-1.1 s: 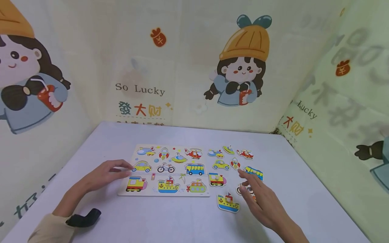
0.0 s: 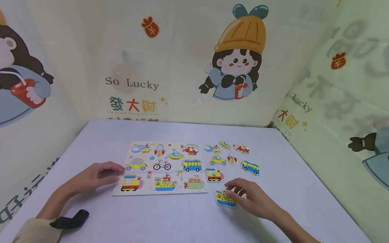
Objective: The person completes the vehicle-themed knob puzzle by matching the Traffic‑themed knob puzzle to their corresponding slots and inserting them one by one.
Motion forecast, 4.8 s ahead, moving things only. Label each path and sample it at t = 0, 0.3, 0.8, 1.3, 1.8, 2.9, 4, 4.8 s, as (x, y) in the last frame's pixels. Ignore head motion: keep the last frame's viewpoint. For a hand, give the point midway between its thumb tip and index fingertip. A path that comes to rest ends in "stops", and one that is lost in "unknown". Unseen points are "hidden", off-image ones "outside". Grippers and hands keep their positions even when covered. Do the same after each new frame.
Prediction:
yellow and blue ship puzzle piece: (226, 199) (226, 199) (225, 199) (225, 198) (221, 193) (197, 190) (176, 185) (165, 183)
right hand: (225, 194) (224, 197) (223, 198) (223, 198) (221, 192) (196, 189) (174, 183) (164, 182)

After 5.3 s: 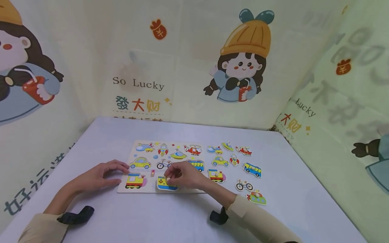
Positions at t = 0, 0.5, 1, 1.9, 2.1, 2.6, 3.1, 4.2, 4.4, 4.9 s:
right hand: (164, 182) (165, 182) (164, 182) (169, 174) (171, 174) (182, 169) (193, 169) (213, 167) (215, 167) (218, 168)

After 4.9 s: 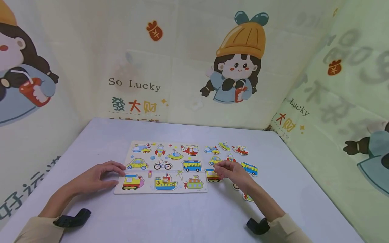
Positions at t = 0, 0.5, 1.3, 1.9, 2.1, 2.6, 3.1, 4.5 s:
yellow and red train puzzle piece: (213, 175) (214, 176) (213, 175) (214, 176) (214, 175) (210, 172) (203, 172) (171, 176)
right hand: (215, 170) (214, 173) (213, 177) (213, 177) (213, 177) (210, 174) (202, 174) (171, 177)

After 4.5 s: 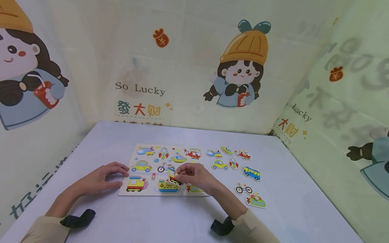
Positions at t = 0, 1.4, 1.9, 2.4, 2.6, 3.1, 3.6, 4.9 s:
yellow and red train puzzle piece: (175, 177) (149, 184) (145, 182) (141, 182) (139, 182) (136, 183) stops
right hand: (175, 179) (148, 185) (144, 183) (140, 182) (138, 182) (134, 185) (133, 187) (145, 174)

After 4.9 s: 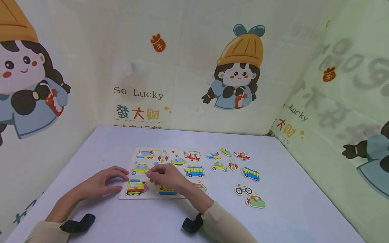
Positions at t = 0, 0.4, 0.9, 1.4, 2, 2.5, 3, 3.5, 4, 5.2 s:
right hand: (145, 177) (154, 171) (168, 164) (188, 154) (204, 154) (215, 156) (221, 160) (220, 162) (219, 165) (218, 166)

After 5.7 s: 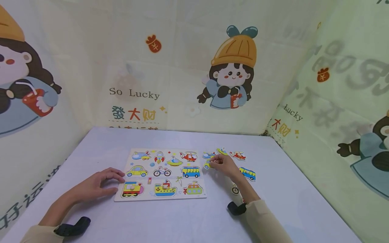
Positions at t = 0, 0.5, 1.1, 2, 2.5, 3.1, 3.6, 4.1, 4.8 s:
yellow car puzzle piece: (210, 165) (204, 165) (193, 169) (176, 166) (166, 169) (153, 170) (142, 171) (137, 171) (135, 171)
right hand: (210, 165) (203, 165) (194, 168) (176, 167) (166, 170) (153, 170) (144, 171) (138, 171) (136, 170)

